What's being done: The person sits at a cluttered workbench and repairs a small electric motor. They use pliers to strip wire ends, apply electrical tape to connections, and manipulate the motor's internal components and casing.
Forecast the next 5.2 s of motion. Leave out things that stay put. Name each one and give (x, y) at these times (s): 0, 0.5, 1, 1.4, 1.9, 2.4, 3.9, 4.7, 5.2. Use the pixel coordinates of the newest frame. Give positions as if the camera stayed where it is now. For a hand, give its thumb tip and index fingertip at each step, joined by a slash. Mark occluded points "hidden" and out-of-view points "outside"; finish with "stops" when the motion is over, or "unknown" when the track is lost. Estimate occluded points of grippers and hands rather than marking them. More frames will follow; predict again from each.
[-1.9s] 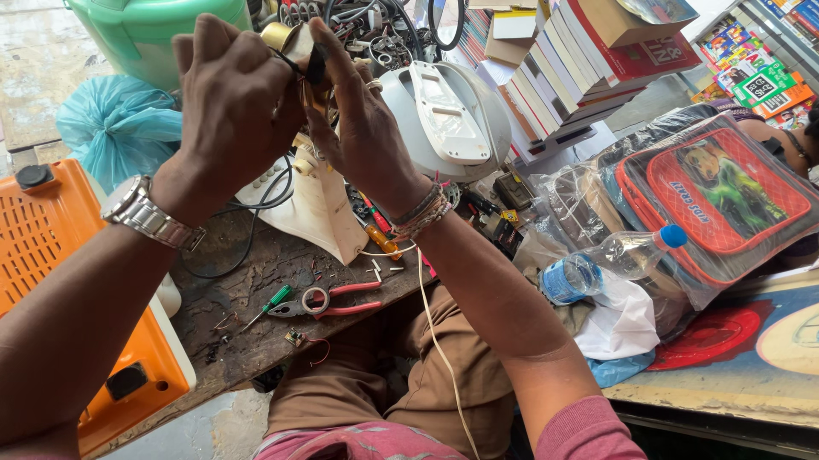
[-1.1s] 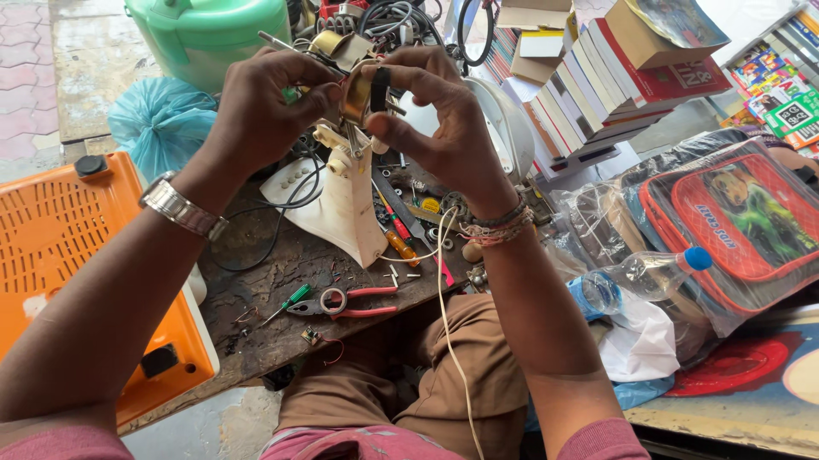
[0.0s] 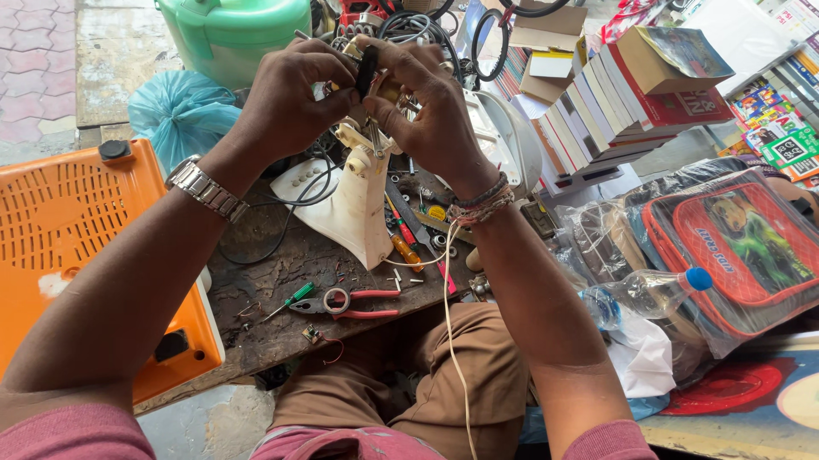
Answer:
black electrical tape strip: (366, 70) (366, 85) (363, 96) (360, 70) (357, 65) (349, 65) (356, 61) (352, 61) (356, 70)
left hand: (356, 98)/(352, 87) (347, 92)/(341, 96) (349, 88)/(340, 93) (353, 90)/(343, 92) (345, 87)/(338, 90) (345, 93)/(338, 89) (352, 78)/(344, 73) (351, 85)/(344, 84) (360, 103)/(351, 99)
right hand: (370, 104)/(369, 38) (385, 67)/(419, 39) (369, 120)/(381, 83) (399, 53)/(392, 47) (359, 104)/(352, 81) (352, 86)/(354, 69) (363, 50)/(364, 38) (362, 37)/(381, 33) (375, 45)/(389, 38)

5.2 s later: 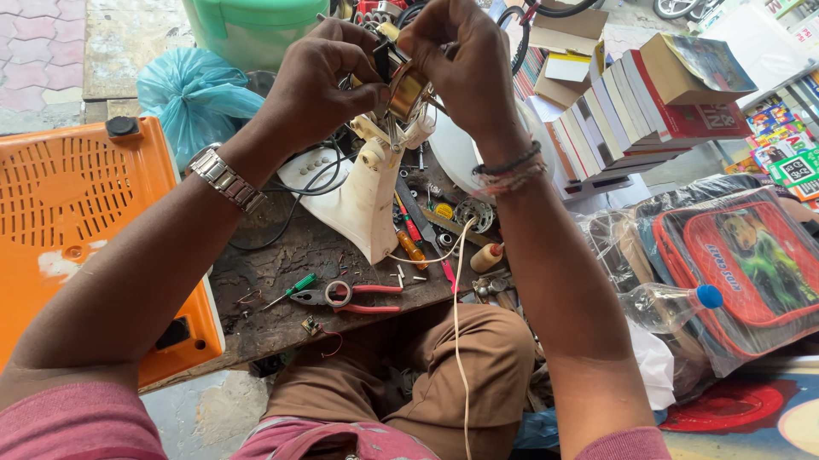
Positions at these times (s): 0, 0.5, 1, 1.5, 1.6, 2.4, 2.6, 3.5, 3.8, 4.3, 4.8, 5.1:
black electrical tape strip: (383, 60) (389, 59) (380, 68) (379, 61) (372, 67) (382, 80) (384, 81) (388, 80) (391, 70) (393, 54) (385, 57) (400, 65)
left hand: (383, 94)/(374, 89) (383, 90)/(374, 87) (381, 89)/(364, 85) (374, 101)/(377, 83) (379, 99)/(374, 84) (371, 73)/(377, 79) (375, 75)/(382, 80) (379, 67)/(384, 75) (376, 67)/(382, 68) (388, 68)/(384, 63) (380, 67)/(379, 72) (391, 83)/(389, 80)
right hand: (404, 35)/(420, 29) (406, 53)/(411, 48) (402, 81)/(409, 70) (408, 78)/(414, 66) (409, 78)/(414, 67) (399, 96)/(405, 75) (401, 94)/(402, 78) (392, 95)/(404, 78) (410, 85)/(412, 74) (400, 73)/(406, 37) (394, 94)/(425, 67) (407, 95)/(422, 70)

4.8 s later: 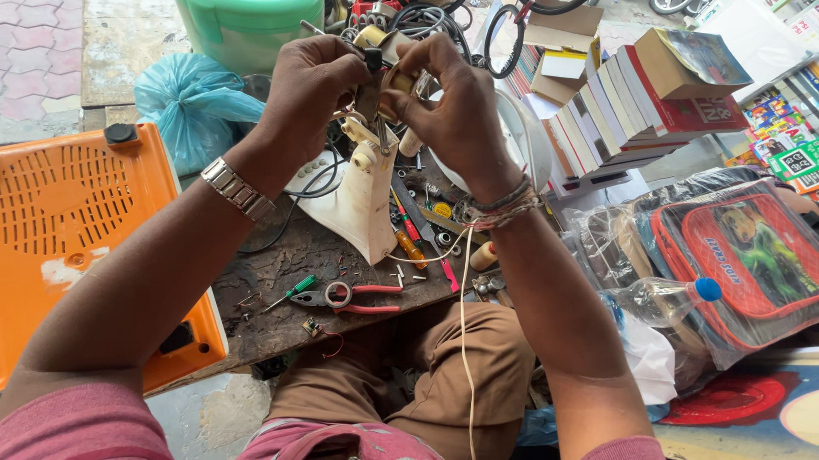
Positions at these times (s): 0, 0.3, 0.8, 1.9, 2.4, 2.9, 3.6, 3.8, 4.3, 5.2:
left hand: (368, 68)/(367, 73) (379, 85)/(377, 81) (366, 73)/(374, 78) (363, 60)/(370, 68) (358, 74)/(370, 47) (368, 95)/(367, 83) (366, 88)/(370, 75) (371, 93)/(377, 76) (378, 80)/(379, 81) (372, 102)/(354, 93)
right hand: (382, 95)/(412, 67) (396, 96)/(409, 70) (391, 96)/(397, 83) (389, 89)/(381, 70) (387, 92)/(378, 73) (379, 91)/(386, 74) (386, 82)/(391, 62) (385, 67)/(395, 64) (387, 45)/(385, 35) (383, 95)/(376, 73)

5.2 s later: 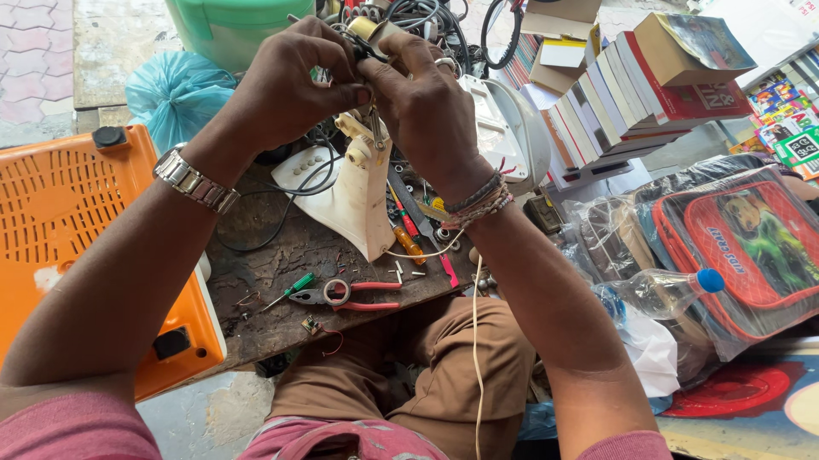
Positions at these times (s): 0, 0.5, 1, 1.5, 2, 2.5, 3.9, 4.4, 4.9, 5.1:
black electrical tape strip: (362, 54) (363, 56) (368, 74) (375, 77) (365, 56) (371, 62) (370, 69) (371, 52) stops
left hand: (364, 98)/(347, 89) (362, 90)/(357, 80) (358, 69)/(358, 76) (364, 73)/(365, 68) (357, 75)/(363, 63) (368, 70)/(367, 71) (361, 67)/(355, 67) (372, 66)/(371, 64) (364, 60)/(371, 69) (363, 66)/(370, 66)
right hand: (375, 90)/(367, 68) (375, 83)/(373, 65) (360, 94)/(382, 69) (383, 90)/(391, 69) (364, 36)/(375, 33) (393, 58)/(400, 40) (372, 86)/(388, 55) (384, 91)/(387, 65) (380, 78)/(382, 62) (381, 71)/(379, 58)

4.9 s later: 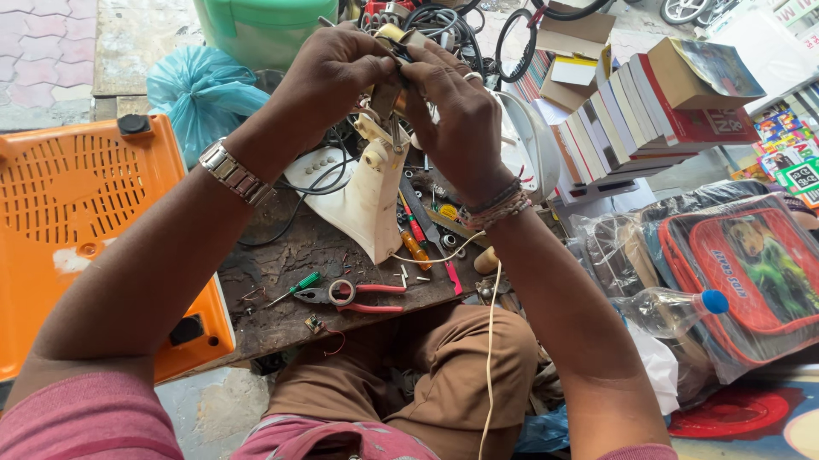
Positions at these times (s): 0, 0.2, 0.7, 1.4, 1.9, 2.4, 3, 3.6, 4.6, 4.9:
black electrical tape strip: (399, 54) (398, 51) (398, 51) (398, 51) (395, 63) (393, 64) (390, 63) (390, 59) (405, 91) (415, 94)
left hand: (391, 64)/(396, 73) (389, 69)/(395, 70) (391, 66)/(395, 74) (394, 76)/(379, 75) (388, 60)/(391, 71) (391, 77)/(390, 75) (387, 69)/(391, 73) (378, 68)/(370, 71) (407, 104)/(391, 100) (417, 101)/(405, 102)
right hand: (407, 82)/(410, 67) (408, 75)/(407, 62) (394, 73)/(395, 46) (398, 80)/(400, 61) (399, 85)/(403, 56) (398, 76)/(408, 66) (395, 78)/(402, 65) (386, 88)/(391, 71) (419, 108)/(424, 58) (429, 112)/(435, 91)

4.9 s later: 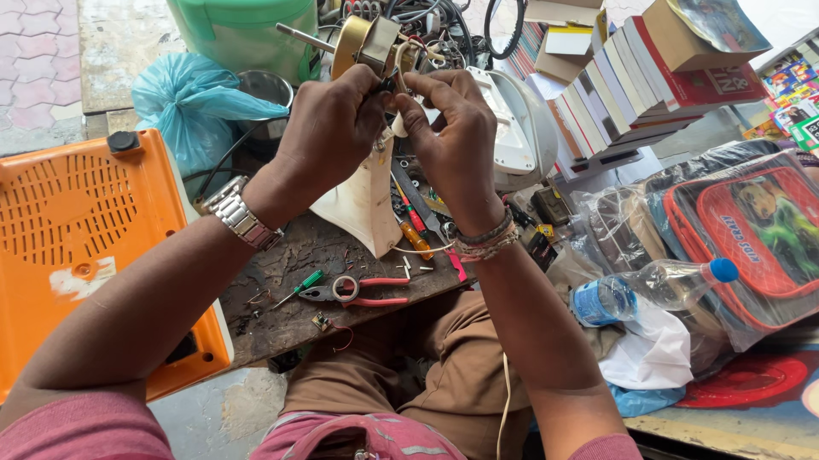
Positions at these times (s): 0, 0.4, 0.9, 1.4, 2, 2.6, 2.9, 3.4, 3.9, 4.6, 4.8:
black electrical tape strip: (386, 84) (390, 90) (387, 88) (390, 94) (388, 94) (393, 88) (384, 99) (381, 103) (383, 97) (380, 105) (383, 96)
left hand: (389, 92)/(378, 94) (389, 83)/(389, 101) (385, 88)/(388, 98) (386, 93)/(389, 99) (383, 87)/(388, 98) (389, 89)/(390, 102) (379, 103)/(393, 102) (379, 102)/(385, 100) (376, 94)/(373, 93) (371, 94)/(378, 94) (382, 102)/(381, 103)
right hand: (404, 102)/(409, 79) (399, 98)/(402, 102) (401, 95)/(394, 105) (392, 108)/(400, 111) (395, 109)/(393, 107) (397, 108)/(398, 109) (391, 109)/(397, 110) (382, 116)/(389, 111) (387, 109)/(387, 109) (390, 95)/(392, 117) (386, 96)/(390, 114)

